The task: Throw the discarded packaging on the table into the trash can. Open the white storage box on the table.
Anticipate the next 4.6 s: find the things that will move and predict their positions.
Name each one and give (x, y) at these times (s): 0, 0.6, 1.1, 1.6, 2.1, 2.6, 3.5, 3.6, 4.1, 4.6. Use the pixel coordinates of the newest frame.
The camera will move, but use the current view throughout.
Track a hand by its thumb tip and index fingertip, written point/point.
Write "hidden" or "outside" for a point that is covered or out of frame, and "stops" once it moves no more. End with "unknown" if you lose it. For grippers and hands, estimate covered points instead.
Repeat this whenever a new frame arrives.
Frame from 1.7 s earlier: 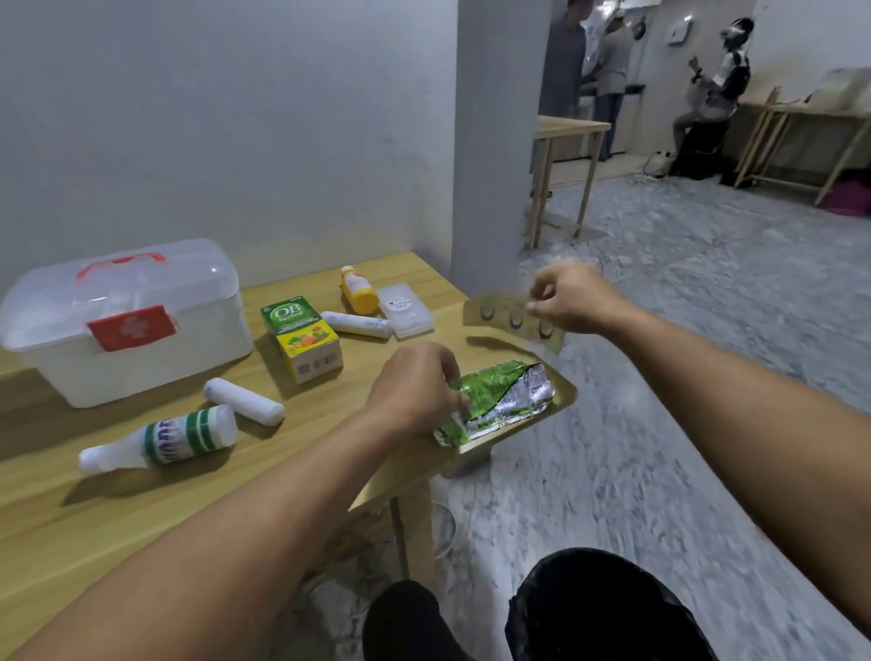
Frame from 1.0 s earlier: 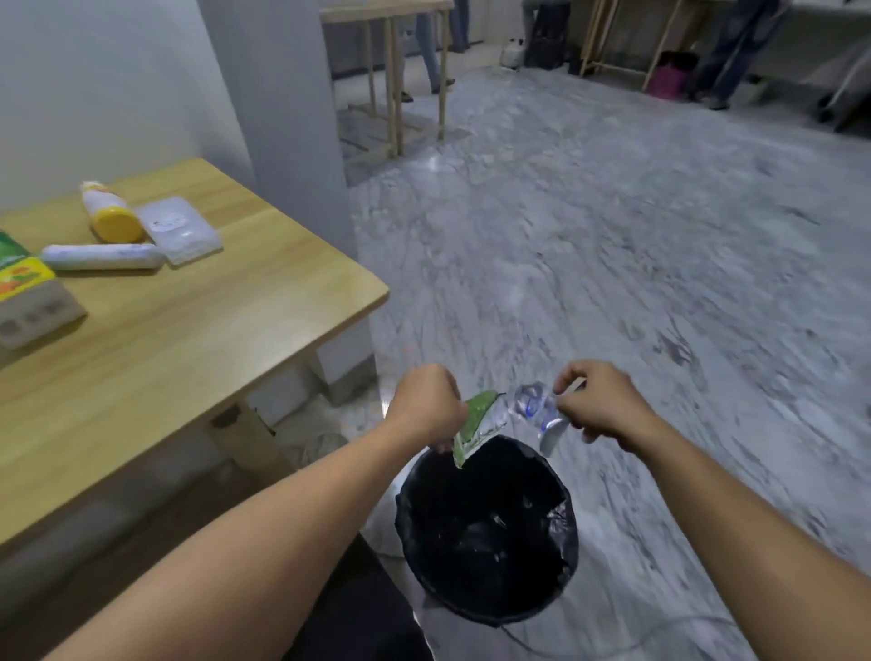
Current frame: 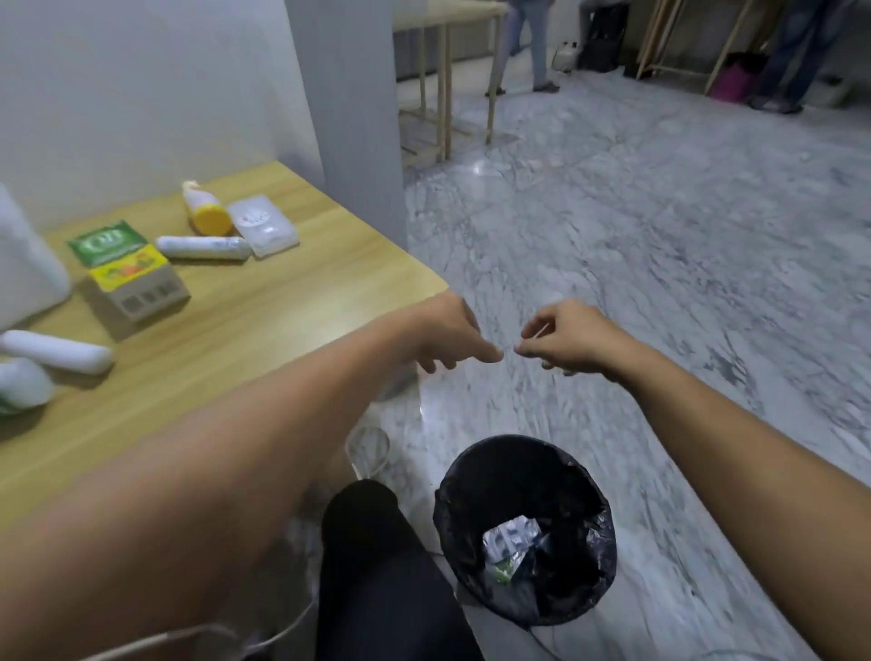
white first aid box with red latch: (22, 266) (22, 266) (22, 266) outside outside outside (10, 273) (17, 272) (31, 274) (24, 279)
green and yellow medicine carton: (129, 271) (129, 271) (129, 271) (129, 271) (129, 271) (129, 271) (129, 271) (129, 271) (129, 271) (98, 270)
left hand: (504, 352)/(478, 351) (123, 251)/(117, 256) outside outside outside outside outside outside outside outside
right hand: (512, 345)/(522, 342) (209, 227)/(225, 213) outside outside outside outside outside outside outside (88, 311)/(123, 266)

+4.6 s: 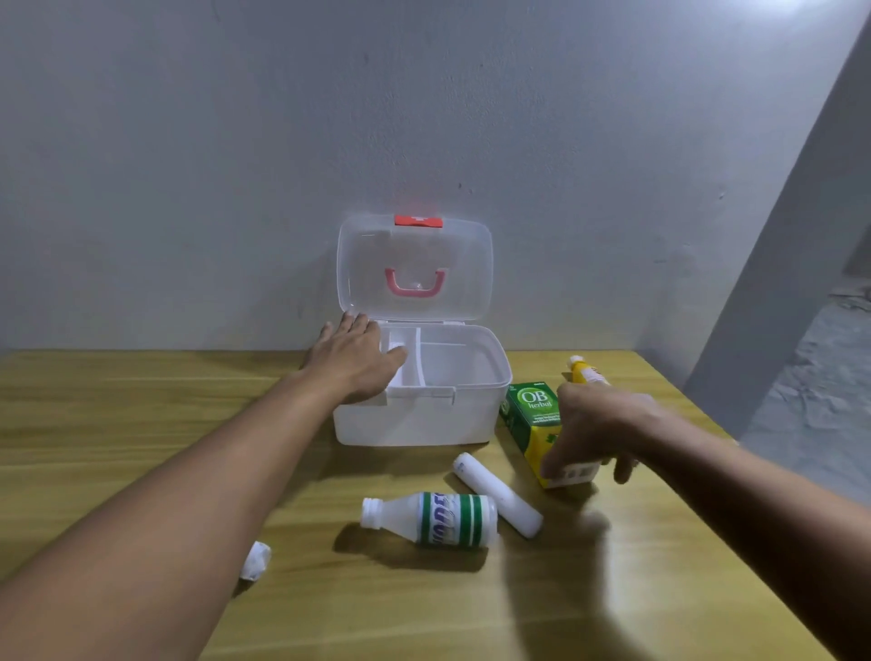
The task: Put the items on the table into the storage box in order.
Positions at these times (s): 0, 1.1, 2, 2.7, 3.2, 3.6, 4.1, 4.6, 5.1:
green and yellow medicine carton: (543, 431) (433, 372) stops
flat translucent plastic case: (659, 428) (659, 428) (659, 428) (661, 432) (530, 333) (448, 362) (439, 363) stops
small yellow bottle: (587, 372) (587, 372) (587, 372) (587, 372) (587, 372) (587, 372) (587, 372) (592, 381) (597, 389)
left hand: (401, 344)/(372, 315) (386, 350)/(373, 315) (417, 342)/(402, 340) (412, 344)/(415, 324) (398, 342)/(394, 331) (395, 336)/(384, 342) (394, 351)/(398, 331) (390, 354)/(381, 326) (389, 352)/(384, 325)
right hand: (547, 477)/(577, 444) (450, 381)/(435, 367) (579, 370)/(580, 367) (639, 446)/(656, 430) (553, 336)/(543, 308) (467, 362)/(453, 338) (443, 369)/(451, 349) (460, 329)/(466, 325) (589, 382)/(606, 385)

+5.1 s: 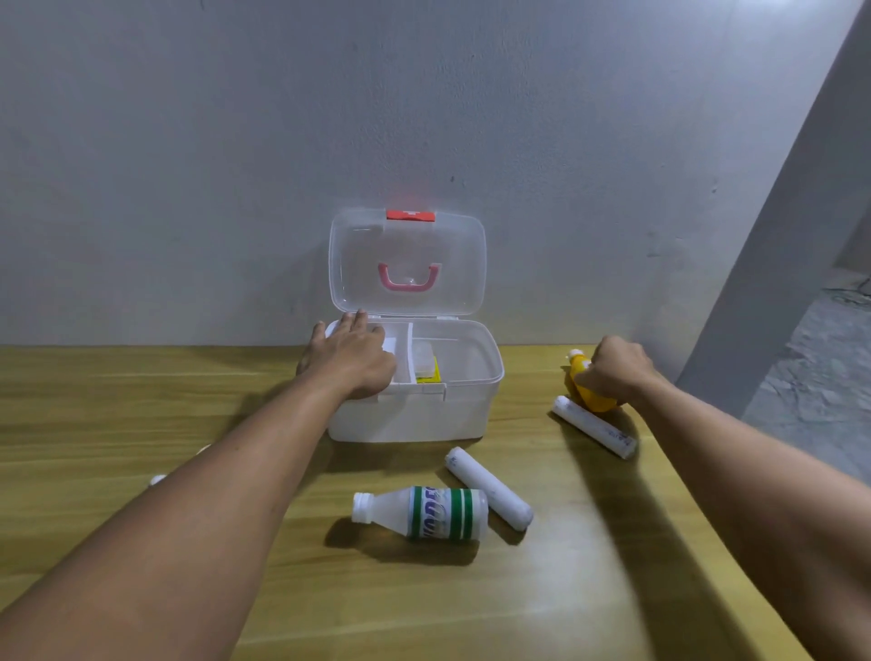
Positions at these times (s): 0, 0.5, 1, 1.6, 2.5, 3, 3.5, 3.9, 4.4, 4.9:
small yellow bottle: (589, 383) (509, 299) (429, 351) (427, 365) stops
white bottle with green striped label: (423, 512) (423, 512) (423, 512) (423, 512) (445, 480) (471, 340) (471, 353) stops
white gauze roll: (489, 488) (489, 488) (489, 488) (489, 488) (489, 488) (489, 488) (489, 488) (489, 488) (489, 488) (472, 405)
white gauze roll: (595, 427) (595, 427) (595, 427) (595, 427) (595, 427) (595, 427) (595, 427) (591, 431) (502, 481) (490, 408)
right hand: (581, 376)/(599, 378) (497, 304)/(504, 292) (430, 379)/(434, 348) (447, 378)/(436, 361) (440, 504)/(421, 447) (469, 354)/(468, 307) (464, 363)/(461, 319) (565, 409)/(566, 403) (474, 448)/(448, 434) (444, 380)/(453, 349)

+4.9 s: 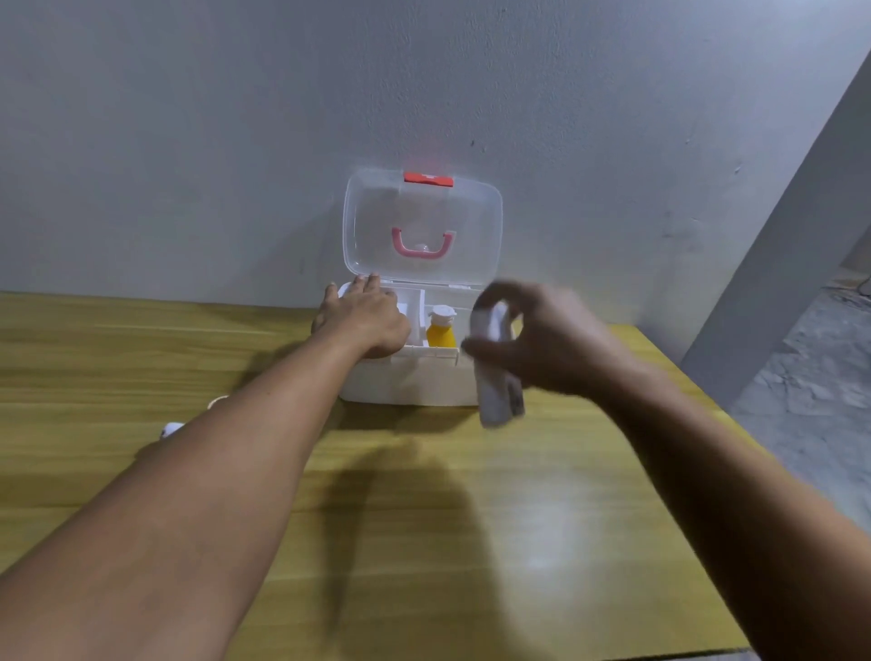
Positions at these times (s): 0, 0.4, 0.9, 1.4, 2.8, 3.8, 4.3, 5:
white gauze roll: (489, 368) (486, 311) (471, 337) stops
white gauze roll: (512, 368) (503, 306) (494, 337) stops
pair of red and white tape rolls: (218, 402) (218, 402) (218, 402) (218, 402) (352, 316) (364, 329) stops
white gauze roll: hidden hidden hidden (222, 490) (222, 490) (222, 490) (218, 491) (380, 296)
short white gauze roll: (171, 429) (171, 429) (171, 429) (171, 429) (171, 429) (171, 429) (163, 463) (354, 276)
left hand: (388, 309)/(387, 283) (388, 310)/(387, 281) (390, 310)/(387, 283) (318, 257)/(328, 281) (377, 319)/(371, 299) (331, 296)/(337, 287) (180, 517)/(224, 475) (352, 299)/(370, 284)
right hand: (461, 343)/(470, 314) (469, 290)/(511, 266) (510, 264)/(505, 287) (443, 294)/(451, 283) (444, 295)/(452, 298) (446, 295)/(454, 302) stops

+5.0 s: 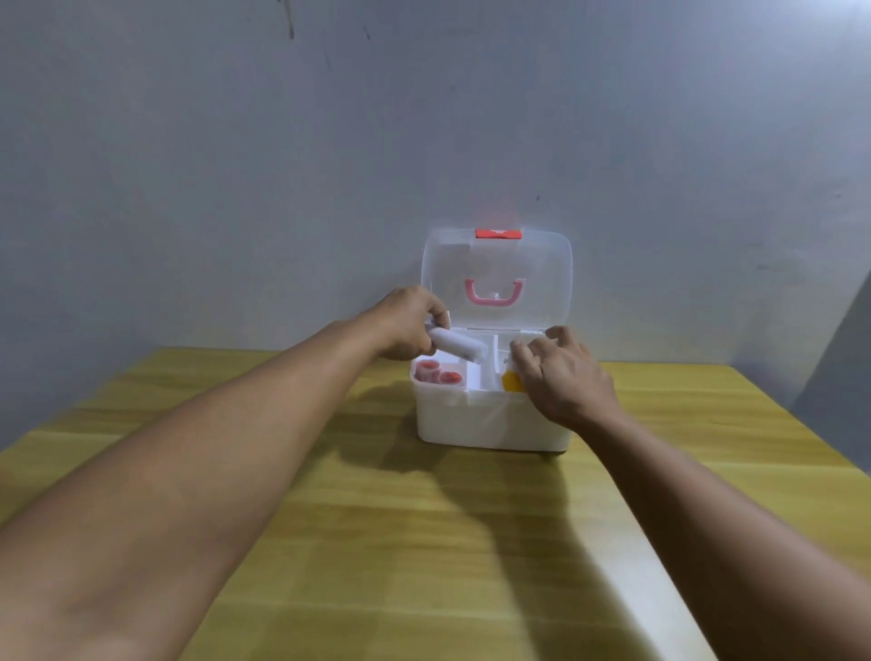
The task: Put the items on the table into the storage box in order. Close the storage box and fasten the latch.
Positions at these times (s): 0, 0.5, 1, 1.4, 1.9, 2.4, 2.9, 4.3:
white first aid box with red latch: (494, 379) (493, 378) (493, 377) (495, 374) (497, 372) (494, 382) (498, 385) (494, 359)
white gauze roll: (456, 343) (481, 362) (481, 362) (481, 362) (481, 362) hidden hidden hidden
short white gauze roll: (433, 327) (438, 335) (443, 343) (443, 343) (443, 343) hidden hidden hidden
left hand: (430, 346)/(447, 332) (449, 344)/(476, 294) (442, 301)/(433, 280) (453, 291)/(448, 271) (434, 277)/(427, 291) (466, 350)/(441, 316) (491, 401)/(466, 322) (467, 381)/(463, 306)
right hand: (518, 340)/(523, 351) (516, 338)/(527, 351) (516, 339)/(527, 349) (526, 306)/(540, 315) (512, 295)/(515, 259) (507, 402)/(511, 342) (515, 410)/(533, 330) (537, 379)/(524, 309)

